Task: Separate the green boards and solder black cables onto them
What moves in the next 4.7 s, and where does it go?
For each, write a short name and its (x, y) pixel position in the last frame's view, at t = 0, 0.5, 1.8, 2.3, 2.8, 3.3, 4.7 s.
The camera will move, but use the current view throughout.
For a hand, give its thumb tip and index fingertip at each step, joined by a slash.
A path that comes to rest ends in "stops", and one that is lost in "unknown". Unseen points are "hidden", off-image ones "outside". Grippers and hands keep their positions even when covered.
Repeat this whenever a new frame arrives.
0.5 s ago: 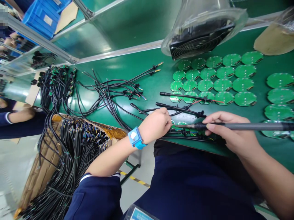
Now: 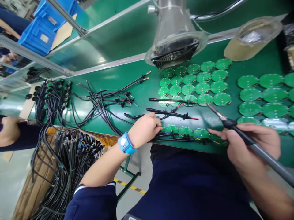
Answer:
soldering iron: (250, 142) (265, 147) (237, 134) (236, 135) (238, 133) (236, 135) (232, 133)
black cable: (171, 114) (170, 113) (152, 128) (151, 130) (151, 129) (151, 129) (154, 134)
left hand: (163, 127)/(162, 128) (193, 120)/(192, 117) (174, 131)/(173, 135) (174, 131)/(173, 134) (174, 131)/(172, 135) (174, 131)/(174, 133) (171, 130)/(171, 136)
right hand: (224, 135)/(241, 130) (231, 130)/(239, 125) (206, 133)/(205, 130) (209, 134)/(208, 131) (210, 131)/(209, 129) (208, 133)/(206, 129) (209, 133)/(207, 130)

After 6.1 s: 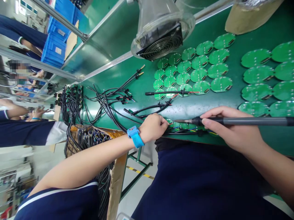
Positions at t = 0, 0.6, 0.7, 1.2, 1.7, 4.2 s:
soldering iron: (234, 121) (240, 124) (241, 125) (259, 130) (257, 131) hidden
black cable: (149, 108) (149, 108) (149, 108) (152, 106) (154, 119) (159, 119)
left hand: (165, 123)/(168, 128) (167, 124)/(167, 128) (167, 123)/(167, 128) (175, 97)/(175, 97) (184, 124)/(186, 125) (184, 124)/(181, 127)
right hand: (203, 121)/(203, 119) (208, 119)/(208, 115) (211, 119)/(211, 115) (226, 123)/(230, 116) (227, 124)/(227, 125) unknown

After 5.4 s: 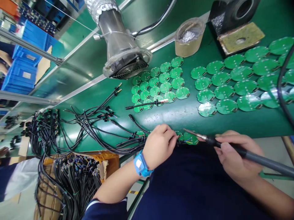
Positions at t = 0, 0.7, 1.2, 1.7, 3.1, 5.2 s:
soldering iron: hidden (239, 149) (241, 148) (240, 147) (238, 146) (253, 135)
left hand: (177, 138)/(177, 139) (178, 136)/(177, 137) (178, 136)/(177, 138) (178, 136)/(177, 138) (177, 135)/(175, 139) (167, 104)/(168, 104)

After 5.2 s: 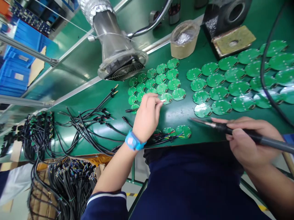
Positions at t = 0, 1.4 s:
black cable: (145, 107) (159, 127)
left hand: (164, 106)/(165, 106) (185, 130)/(184, 130)
right hand: (231, 131)/(230, 128) (226, 135)/(225, 133)

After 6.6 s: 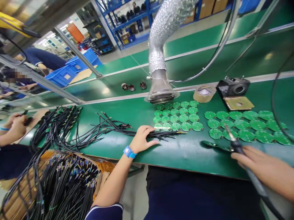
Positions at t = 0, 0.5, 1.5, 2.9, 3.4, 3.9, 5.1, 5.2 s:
soldering iron: (246, 165) (219, 169) (219, 191) (208, 198) (217, 187) hidden (241, 181) (243, 183)
black cable: hidden (142, 132) (138, 142) (138, 143) (139, 142) (140, 142) (148, 145) (148, 145)
round green circuit board: (205, 144) (177, 151) stops
round green circuit board: (213, 146) (189, 151) stops
round green circuit board: (221, 149) (200, 151) (202, 151) stops
left hand: (157, 141)/(155, 129) (180, 134)/(179, 133) (176, 156)/(175, 157) (175, 154)/(174, 156) (175, 153)/(172, 157) (175, 152)/(172, 156) (165, 138)/(166, 136) (166, 137)/(169, 134)
right hand: (244, 159)/(231, 158) (209, 161)/(202, 156) (200, 177)/(199, 172) (190, 179)/(190, 173) (196, 169)/(196, 166) unknown

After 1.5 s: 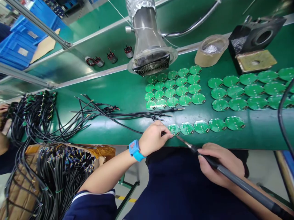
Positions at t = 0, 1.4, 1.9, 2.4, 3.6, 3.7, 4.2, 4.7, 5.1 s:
soldering iron: (223, 169) (208, 175) (220, 165) hidden (247, 155) (250, 157) (245, 172) (238, 172) (242, 177)
black cable: (126, 126) (127, 127) (127, 126) (129, 126) (139, 129) stops
black cable: (133, 117) (133, 117) (133, 117) (133, 117) (137, 116) (137, 112) (147, 124) stops
black cable: (145, 112) (145, 112) (145, 112) (145, 112) (146, 111) (144, 106) (148, 109) stops
left hand: (173, 135)/(171, 137) (171, 133)/(170, 136) (171, 132)/(168, 137) (171, 131)/(168, 135) (159, 118)/(160, 115) (159, 117)/(163, 113) (187, 134)/(187, 134) stops
right hand: (200, 155)/(199, 152) (188, 157)/(188, 152) (195, 148)/(195, 144) unknown

